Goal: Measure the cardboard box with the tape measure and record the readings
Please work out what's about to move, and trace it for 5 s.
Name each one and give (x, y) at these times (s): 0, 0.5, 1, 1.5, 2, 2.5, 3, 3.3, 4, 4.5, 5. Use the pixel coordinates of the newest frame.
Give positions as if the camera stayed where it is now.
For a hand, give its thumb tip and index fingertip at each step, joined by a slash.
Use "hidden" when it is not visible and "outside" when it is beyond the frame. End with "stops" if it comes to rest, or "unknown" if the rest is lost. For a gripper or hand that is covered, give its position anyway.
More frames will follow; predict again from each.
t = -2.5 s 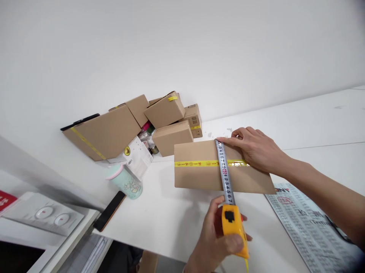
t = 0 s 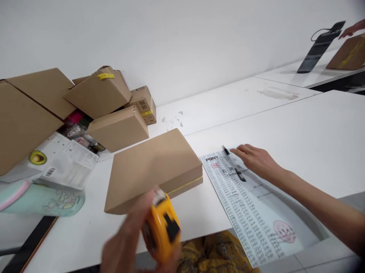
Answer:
yellow tape measure: (161, 226) (144, 161) (140, 160) stops
black and white pen: (234, 164) (245, 147) (260, 150) stops
left hand: (156, 216)/(143, 181) (147, 158)/(136, 146) (253, 199)/(240, 174) (253, 190)/(235, 168) stops
right hand: (241, 155)/(229, 155) (236, 148)/(239, 152) (230, 151)/(238, 157) (229, 155)/(237, 160) stops

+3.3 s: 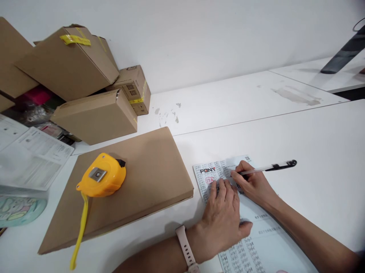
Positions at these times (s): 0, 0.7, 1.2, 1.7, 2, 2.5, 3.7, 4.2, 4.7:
black and white pen: (266, 168) (268, 168) (267, 167) (269, 168) (268, 168) (267, 167) (268, 167) (271, 166) (239, 187)
left hand: (253, 221)/(234, 186) (252, 221)/(234, 186) (253, 221)/(234, 186) (252, 220)/(233, 186) (253, 221)/(234, 186) (253, 221)/(234, 186) (253, 221)/(234, 186) (253, 221)/(234, 186) (260, 233)/(241, 196)
right hand: (230, 170)/(239, 177) (230, 170)/(238, 177) (230, 171)/(239, 177) (232, 171)/(240, 177) (231, 171)/(240, 177) (232, 171)/(240, 177) (233, 170)/(241, 175) (234, 169)/(243, 175) (242, 170)/(227, 162)

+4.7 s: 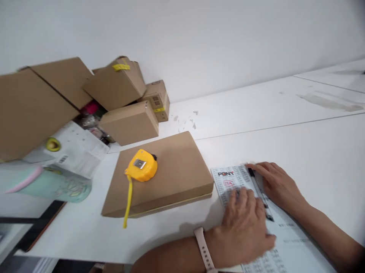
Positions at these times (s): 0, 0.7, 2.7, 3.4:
yellow tape measure: (143, 166) (146, 180) (85, 180) (167, 260)
black and white pen: (259, 193) (262, 213) stops
left hand: (283, 237)/(262, 199) (134, 178)/(139, 162) (66, 179)/(95, 168) outside/(178, 238)
right hand: (263, 176)/(246, 167) (248, 202)/(238, 195) (185, 148)/(200, 164) (153, 135)/(169, 140)

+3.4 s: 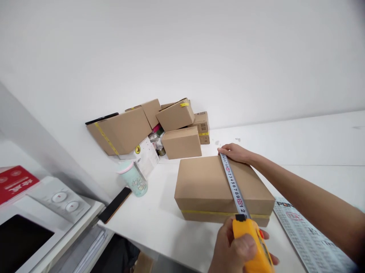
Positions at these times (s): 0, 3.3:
yellow tape measure: (251, 244) (242, 263)
left hand: (252, 246)/(257, 232) (240, 245)/(247, 240)
right hand: (215, 150)/(226, 157) (249, 150)/(229, 147)

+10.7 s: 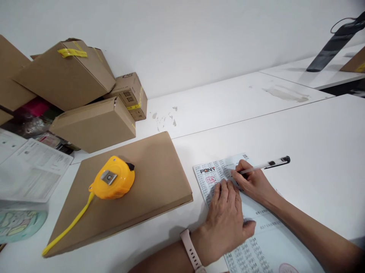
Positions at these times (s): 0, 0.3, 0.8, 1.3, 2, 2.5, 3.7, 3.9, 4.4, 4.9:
yellow tape measure: (113, 179) (113, 179) (113, 179) (113, 179) (113, 179) (113, 179) (113, 179) (113, 179) (110, 180) outside
black and white pen: (263, 166) (263, 166) (264, 165) (263, 165) (264, 164) (264, 163) (240, 181) (230, 186) stops
left hand: (257, 221)/(236, 186) (256, 220)/(236, 186) (257, 221)/(236, 186) (257, 222)/(236, 186) (257, 220)/(236, 186) (257, 221)/(236, 187) (258, 221)/(239, 189) (245, 232)/(241, 216) (117, 196)/(101, 170) unknown
right hand: (231, 171)/(239, 177) (231, 170)/(240, 177) (231, 170)/(240, 176) (232, 171)/(240, 176) (232, 171)/(241, 176) (232, 170)/(242, 175) (240, 168)/(226, 162) (239, 167)/(227, 158) (246, 169)/(239, 159) unknown

